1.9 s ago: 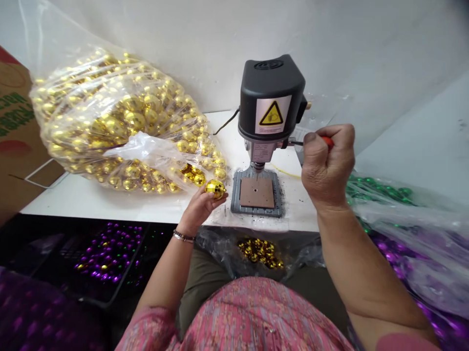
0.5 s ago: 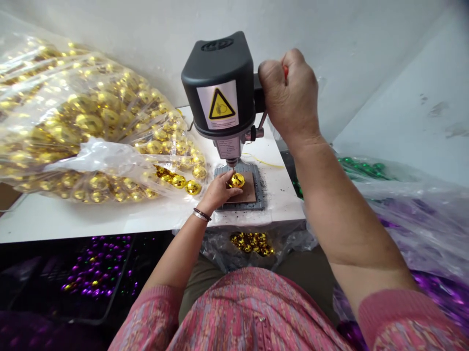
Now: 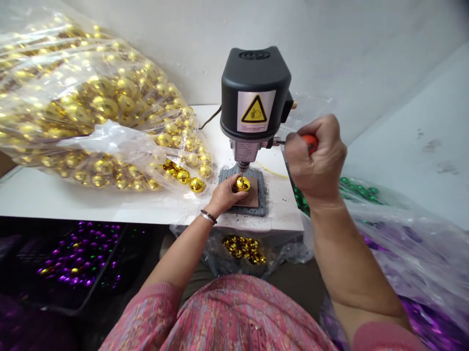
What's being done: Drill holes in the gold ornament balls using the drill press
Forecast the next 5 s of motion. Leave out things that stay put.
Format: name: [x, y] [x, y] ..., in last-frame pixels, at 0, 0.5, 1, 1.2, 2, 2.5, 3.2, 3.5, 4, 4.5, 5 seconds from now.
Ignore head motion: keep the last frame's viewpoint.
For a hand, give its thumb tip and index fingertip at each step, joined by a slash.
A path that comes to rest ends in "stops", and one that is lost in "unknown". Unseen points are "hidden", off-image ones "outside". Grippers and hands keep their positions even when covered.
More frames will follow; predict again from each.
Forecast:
drill press lever with red handle: [299, 142] [292, 159] [288, 165] [287, 166] [294, 143] [294, 146] [294, 145] [296, 140] [296, 103] [296, 103] [296, 147]
gold ornament ball: [243, 184] [243, 185] [243, 185] [243, 185] [240, 198] hidden hidden hidden hidden hidden hidden
gold ornament ball: [197, 184] [197, 184] [197, 184] [197, 184] [197, 184] [200, 185] [218, 195] [224, 190] [236, 183] [245, 183] [243, 185]
left hand: [247, 193]/[243, 174] [247, 194]/[244, 175] [247, 194]/[245, 175] [247, 194]/[245, 176] [241, 212]/[242, 188] [202, 183]/[199, 187] [217, 201]/[216, 181] [228, 194]/[223, 177] [239, 189]/[232, 178] [242, 192]/[242, 176] [244, 194]/[242, 174]
right hand: [290, 130]/[300, 141] [284, 156]/[287, 158] [282, 167]/[283, 168] [282, 170]/[283, 168] [302, 126]/[302, 140] [299, 132]/[300, 143] [299, 133]/[298, 143] [298, 122]/[292, 136] [298, 72]/[303, 88] [293, 71]/[304, 87] [289, 138]/[298, 146]

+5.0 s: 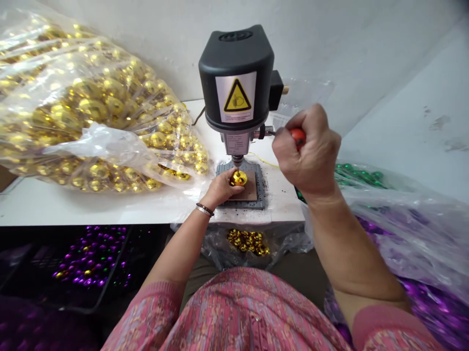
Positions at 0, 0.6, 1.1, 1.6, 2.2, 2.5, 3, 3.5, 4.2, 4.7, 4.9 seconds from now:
drill press lever with red handle: [287, 135] [281, 154] [277, 161] [287, 128] [286, 131] [287, 131] [288, 114] [285, 90] [290, 99] [284, 150] [282, 153]
gold ornament ball: [239, 179] [237, 180] [234, 181] [233, 187] [229, 264] hidden hidden hidden hidden hidden hidden
gold ornament ball: hidden hidden hidden hidden hidden [188, 174] [223, 181] [231, 176] [238, 179] stops
left hand: [242, 188]/[239, 169] [243, 188]/[240, 169] [243, 189]/[242, 171] [239, 196]/[240, 172] [185, 176]/[183, 170] [192, 182]/[185, 168] [227, 178]/[225, 175] [237, 179]/[227, 171] [243, 187]/[235, 169] stops
right hand: [279, 126]/[289, 134] [277, 158]/[276, 158] [275, 167]/[274, 168] [293, 101]/[297, 120] [289, 113]/[295, 126] [288, 115]/[293, 128] [287, 86]/[296, 104] [289, 50]/[294, 74] [283, 70]/[302, 87] [277, 152]/[278, 154] [276, 157]/[277, 157]

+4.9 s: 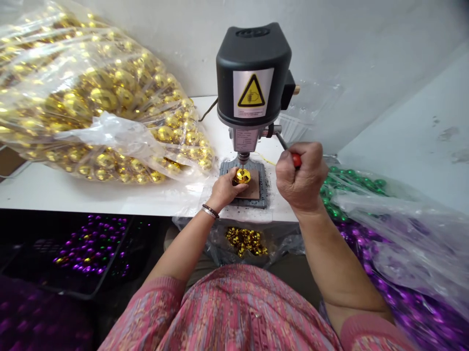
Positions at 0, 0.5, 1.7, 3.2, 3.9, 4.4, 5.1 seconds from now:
drill press lever with red handle: [289, 152] [284, 163] [297, 127] [296, 92] [299, 119] [288, 152] [285, 160]
left hand: [246, 185]/[238, 167] [246, 186]/[239, 168] [199, 174]/[206, 165] [241, 178]/[236, 169] [245, 186]/[240, 167] [246, 186]/[242, 168] [247, 187]/[244, 169]
right hand: [283, 155]/[284, 155] [282, 164]/[281, 165] [301, 105]/[301, 122] [303, 46]/[311, 72] [294, 102]/[307, 114] [285, 153]/[284, 155] [282, 163]/[283, 164]

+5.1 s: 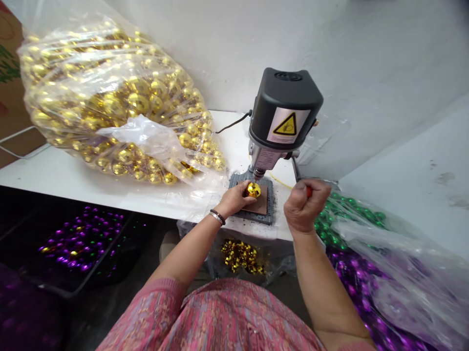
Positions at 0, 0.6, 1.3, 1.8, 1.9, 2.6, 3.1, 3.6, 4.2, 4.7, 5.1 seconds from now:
drill press lever with red handle: [301, 180] [318, 154] [319, 155] [316, 157] [316, 158] [322, 146] [318, 138] [322, 136] [308, 171] [305, 177] [306, 177]
gold ornament ball: [253, 190] [249, 212] hidden hidden hidden hidden hidden hidden hidden hidden hidden
gold ornament ball: hidden hidden hidden hidden [208, 172] [241, 187] [249, 189] [251, 190] stops
left hand: [255, 200]/[253, 183] [226, 202]/[238, 196] [219, 168]/[221, 160] [214, 171]/[213, 167] [212, 175]/[209, 170] [244, 195]/[240, 178] [249, 197]/[251, 181] [254, 197]/[251, 181] stops
right hand: [299, 183]/[298, 184] [323, 138]/[325, 150] [319, 149]/[317, 155] [317, 150]/[317, 158] [317, 150]/[317, 158] [322, 127]/[316, 141] [314, 111]/[327, 128] [317, 110]/[333, 128] [302, 170]/[304, 175] [301, 178]/[300, 179] [306, 176]/[304, 179]

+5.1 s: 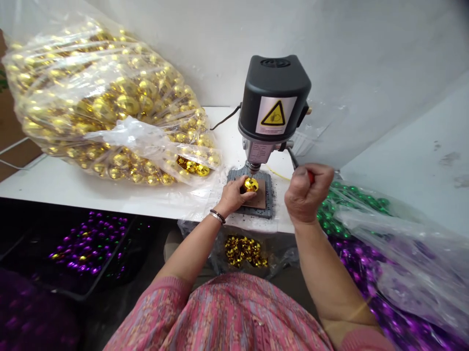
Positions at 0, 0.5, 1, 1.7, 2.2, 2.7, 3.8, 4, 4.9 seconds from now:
drill press lever with red handle: [300, 169] [309, 147] [312, 147] [313, 121] [312, 126] [313, 129] [308, 115] [308, 115] [313, 126]
gold ornament ball: [251, 185] [249, 215] hidden hidden hidden hidden hidden hidden hidden
gold ornament ball: [203, 171] [203, 171] [208, 174] [239, 187] [83, 226] hidden hidden hidden hidden
left hand: [252, 193]/[249, 176] [222, 189]/[225, 183] [210, 176]/[206, 171] [240, 197]/[237, 179] [85, 224]/[93, 223] [191, 167]/[192, 165] [247, 189]/[241, 176] [247, 191]/[243, 176] [255, 193]/[250, 176]
right hand: [300, 167]/[298, 171] [313, 136]/[316, 146] [312, 138]/[315, 146] [316, 90]/[325, 112] [320, 92]/[314, 114] [323, 98]/[314, 117] [318, 79]/[316, 101] [318, 78]/[319, 101] [318, 100]/[327, 118]

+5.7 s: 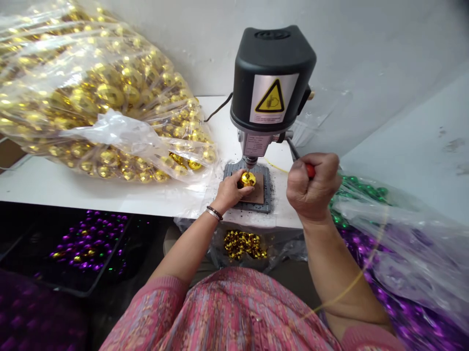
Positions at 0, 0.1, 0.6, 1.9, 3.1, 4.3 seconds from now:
drill press lever with red handle: [300, 161] [300, 163] [295, 171] [312, 138] [315, 130] [299, 163]
gold ornament ball: [195, 165] [195, 165] [195, 165] [204, 182] [248, 180] [247, 180]
left hand: [252, 189]/[248, 171] [252, 189]/[248, 171] [252, 189]/[247, 170] [208, 186]/[207, 171] [247, 189]/[248, 169] [249, 190]/[249, 171]
right hand: [296, 164]/[295, 166] [295, 165]/[295, 167] [295, 170]/[293, 173] [318, 126]/[320, 138] [314, 107]/[311, 124] [295, 169]/[293, 171]

